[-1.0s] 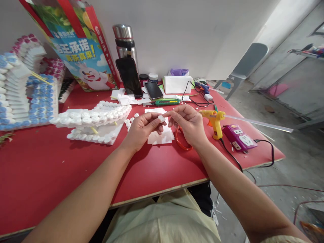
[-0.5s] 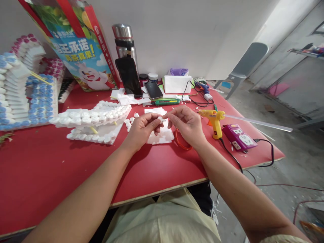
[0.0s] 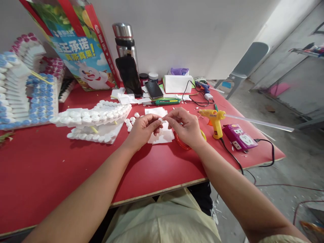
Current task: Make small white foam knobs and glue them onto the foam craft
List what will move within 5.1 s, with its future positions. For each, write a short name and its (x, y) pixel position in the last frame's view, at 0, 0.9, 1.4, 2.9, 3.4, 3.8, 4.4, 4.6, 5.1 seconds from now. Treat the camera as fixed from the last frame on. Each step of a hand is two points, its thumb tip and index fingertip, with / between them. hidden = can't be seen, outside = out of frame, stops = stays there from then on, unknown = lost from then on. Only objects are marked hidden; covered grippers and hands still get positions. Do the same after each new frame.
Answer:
scissors with red and yellow handles: (182, 137) (182, 137) (182, 137) (182, 137) (182, 137) (182, 137) (182, 137) (182, 137) (187, 125)
left hand: (165, 121)/(164, 122) (163, 119)/(161, 124) (163, 121)/(161, 122) (166, 122)/(164, 122) (164, 124)/(164, 115) (162, 121)/(163, 117) (161, 115)/(161, 118) (161, 116)/(160, 119) (160, 118)/(161, 116)
right hand: (167, 119)/(169, 120) (166, 121)/(166, 121) (173, 113)/(174, 117) (161, 122)/(164, 122) (162, 121)/(167, 116) (165, 115)/(172, 116) (177, 108)/(180, 120) (181, 128)/(189, 130) (193, 136)/(191, 129)

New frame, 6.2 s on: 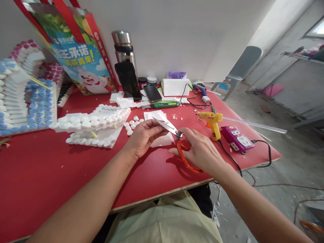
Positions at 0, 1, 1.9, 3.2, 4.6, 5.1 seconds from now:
small white foam knob: (165, 126) (164, 124) (165, 128) (162, 126) (154, 118) (152, 118)
scissors with red and yellow handles: (180, 136) (189, 132) (175, 124) (182, 120) (171, 129) (171, 128)
left hand: (165, 127)/(164, 125) (165, 128)/(163, 122) (168, 129)/(166, 127) (168, 128)/(163, 124) (157, 119)/(155, 115) (155, 120)/(154, 117)
right hand: (172, 147)/(178, 136) (180, 140)/(186, 130) (173, 133)/(174, 119) (178, 126)/(182, 119) (167, 137)/(170, 126) (167, 136)/(171, 126)

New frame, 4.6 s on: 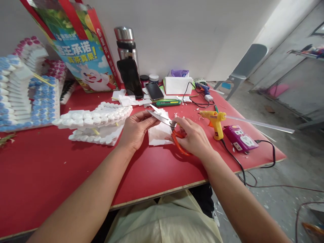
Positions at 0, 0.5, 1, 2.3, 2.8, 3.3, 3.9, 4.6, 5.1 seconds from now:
scissors with red and yellow handles: (174, 126) (174, 126) (174, 126) (175, 125) (175, 126) (179, 122) (175, 124) (175, 125) (181, 121)
right hand: (169, 136)/(172, 124) (169, 135)/(173, 125) (169, 134)/(173, 126) (168, 134)/(173, 124) (169, 134)/(173, 125) (172, 129)/(178, 125) (168, 135)/(175, 123) (169, 133)/(174, 126) (175, 126)/(180, 123)

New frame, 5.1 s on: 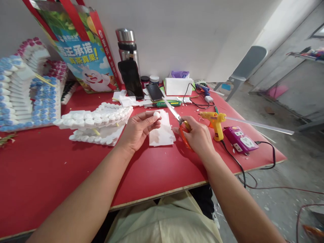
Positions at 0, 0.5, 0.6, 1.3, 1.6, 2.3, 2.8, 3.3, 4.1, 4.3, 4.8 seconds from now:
small white foam knob: (156, 115) (155, 113) (145, 106) (139, 119) (140, 122) (140, 129) hidden hidden hidden hidden hidden
scissors with red and yellow handles: (181, 122) (186, 120) (185, 122) (185, 134) stops
stack of white paper sheets: (162, 130) (162, 130) (162, 130) (162, 130) (162, 130) (162, 130) (162, 130) (162, 130) (162, 130) (158, 126) (161, 118)
left hand: (158, 117)/(158, 115) (158, 116)/(155, 114) (149, 108)/(146, 108) (142, 122)/(139, 122) (141, 125)/(143, 124) (136, 122)/(140, 119) (162, 133)/(170, 115) (159, 126)/(158, 115) (155, 135)/(154, 131) (156, 138)/(155, 127) (160, 136)/(158, 123)
right hand: (175, 127)/(180, 124) (185, 126)/(188, 123) (184, 127)/(187, 125) (177, 119)/(168, 115) (176, 119)/(169, 116) (178, 115)/(175, 114) (170, 119)/(168, 116) (171, 125)/(164, 115) (170, 123)/(172, 119) (167, 124)/(171, 119) (162, 131)/(162, 109)

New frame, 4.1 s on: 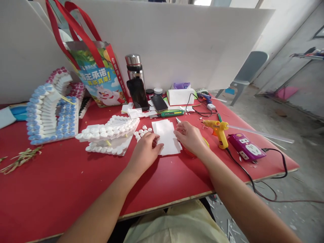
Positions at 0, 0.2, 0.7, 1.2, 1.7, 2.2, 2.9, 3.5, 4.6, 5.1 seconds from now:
stack of white paper sheets: (166, 137) (166, 138) (167, 131) (184, 114) (165, 93) (166, 108) stops
yellow hot glue gun: (219, 130) (219, 130) (219, 130) (219, 130) (219, 130) (219, 130) (219, 130) (216, 130) (184, 120) (188, 118)
cluster of white foam knobs: (142, 132) (142, 132) (142, 132) (142, 132) (142, 132) (147, 132) (145, 133) (146, 132) (150, 132) (160, 136)
left hand: (161, 145)/(160, 141) (162, 147)/(161, 137) (167, 145)/(164, 133) (165, 142)/(165, 136) (165, 143)/(165, 141) (152, 133)/(153, 127) (146, 130)/(147, 123) (147, 132)/(147, 123) (157, 134)/(149, 121) (152, 142)/(153, 131)
right hand: (175, 132)/(177, 128) (173, 134)/(176, 128) (168, 141)/(167, 120) (199, 128)/(185, 121) (178, 97)/(171, 90) (155, 160)/(150, 141) (166, 144)/(168, 137) (206, 134)/(212, 139) (173, 120)/(173, 125) (176, 120)/(175, 126)

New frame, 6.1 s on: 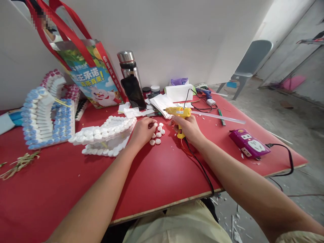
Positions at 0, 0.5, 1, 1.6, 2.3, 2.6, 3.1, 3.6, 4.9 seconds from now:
yellow hot glue gun: (181, 115) (180, 124) (174, 129) (174, 130) (174, 130) (174, 130) (175, 129) (182, 123) (182, 123)
small white foam knob: (155, 125) (148, 127) (149, 127) (149, 128) (148, 127) (148, 127) (147, 127) (143, 127) hidden
left hand: (156, 126)/(158, 125) (148, 130)/(147, 126) (148, 128)/(149, 129) (148, 128)/(149, 130) (148, 129)/(149, 128) (148, 129)/(149, 128) (148, 128)/(149, 127) (145, 131)/(144, 124) (124, 140)/(131, 141)
right hand: (173, 118)/(173, 124) (174, 126)/(175, 133) (169, 131)/(175, 142) (169, 132)/(176, 144) (168, 131)/(177, 143) (168, 132)/(177, 144) (169, 131)/(177, 141) (176, 122)/(179, 132) (176, 123)/(179, 131)

